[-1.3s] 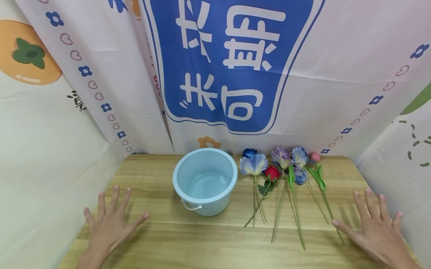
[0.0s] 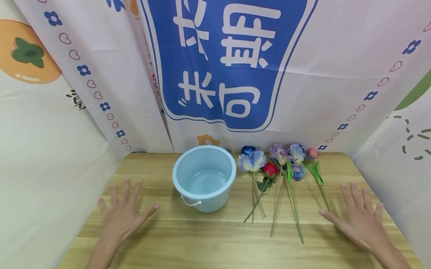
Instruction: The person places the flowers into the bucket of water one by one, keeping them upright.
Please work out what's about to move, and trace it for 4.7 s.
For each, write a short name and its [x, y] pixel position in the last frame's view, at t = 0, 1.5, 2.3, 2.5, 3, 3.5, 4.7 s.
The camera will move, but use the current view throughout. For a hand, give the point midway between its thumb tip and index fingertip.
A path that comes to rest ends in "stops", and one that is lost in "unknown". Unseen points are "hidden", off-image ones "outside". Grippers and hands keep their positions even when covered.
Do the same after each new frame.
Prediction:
yellow-red tulip with green leaves: [290, 178] [290, 178] [290, 178] [290, 178] [290, 178] [290, 178] [297, 166]
left hand: [143, 192] [163, 172] [168, 169] stops
right hand: [327, 195] [294, 183] [292, 182] [291, 183] [290, 184] [285, 186] [291, 173]

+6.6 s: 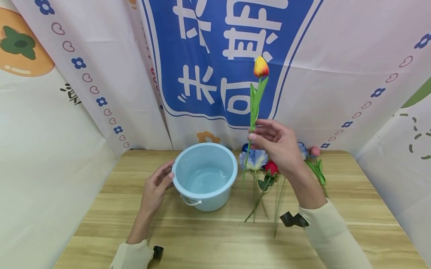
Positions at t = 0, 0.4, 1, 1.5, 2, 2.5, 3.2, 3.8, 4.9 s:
yellow-red tulip with green leaves: [253, 122] [241, 117] [223, 123] [214, 134] [204, 140] [199, 145] [197, 154] [201, 156] [201, 156]
right hand: [246, 130] [234, 126] [217, 130] [209, 141] [200, 149] [195, 153] [195, 159] [198, 150] [264, 155]

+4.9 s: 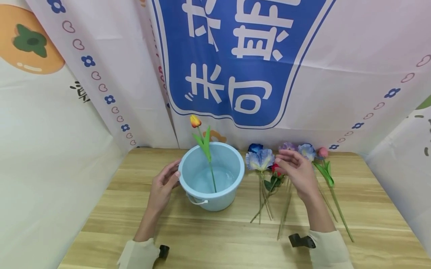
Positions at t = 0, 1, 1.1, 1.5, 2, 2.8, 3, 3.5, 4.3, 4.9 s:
purple iris flower: [288, 148] [288, 148] [288, 148] [290, 156] [292, 156] [293, 146] [294, 142] [298, 124] [278, 82] [240, 83]
right hand: [271, 156] [285, 173] [284, 175] [283, 178] [282, 176] [285, 170] [284, 167] [282, 154] [260, 121] [229, 120]

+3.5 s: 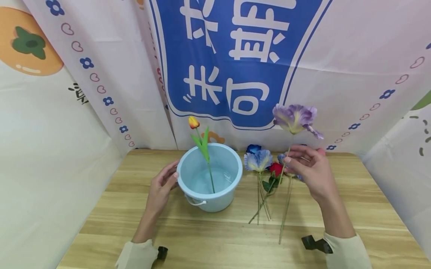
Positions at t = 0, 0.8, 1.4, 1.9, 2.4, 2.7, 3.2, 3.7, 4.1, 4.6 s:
purple iris flower: [294, 125] [274, 84] [237, 85] [209, 105] [194, 118] [189, 124] [182, 137] [176, 144] stops
right hand: [280, 154] [257, 122] [227, 121] [208, 134] [198, 144] [194, 150] [192, 159] [193, 159] [201, 154] [226, 148]

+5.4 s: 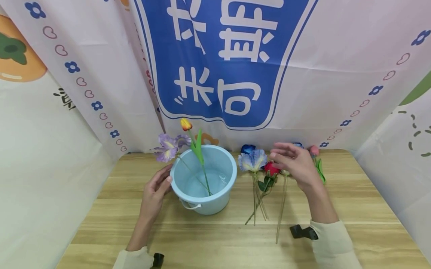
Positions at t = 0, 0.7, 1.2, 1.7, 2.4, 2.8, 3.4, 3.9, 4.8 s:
blue iris flower: [284, 166] [284, 166] [284, 166] [284, 166] [292, 155] [295, 153] [293, 146] [284, 123] [261, 95]
right hand: [266, 150] [284, 166] [282, 177] [280, 181] [285, 172] [286, 169] [281, 162] [269, 143] [245, 118]

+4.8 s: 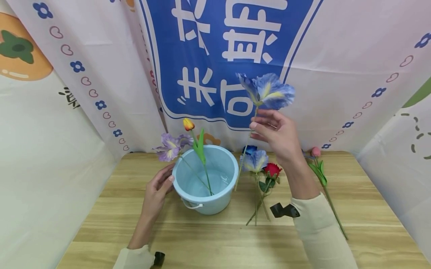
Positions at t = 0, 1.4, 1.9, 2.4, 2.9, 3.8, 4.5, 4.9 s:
blue iris flower: [264, 96] [221, 102] [215, 118] [213, 125] [216, 131] [215, 135] stops
right hand: [248, 118] [211, 125] [206, 138] [204, 145] [209, 146] [251, 148] [279, 156] [293, 161]

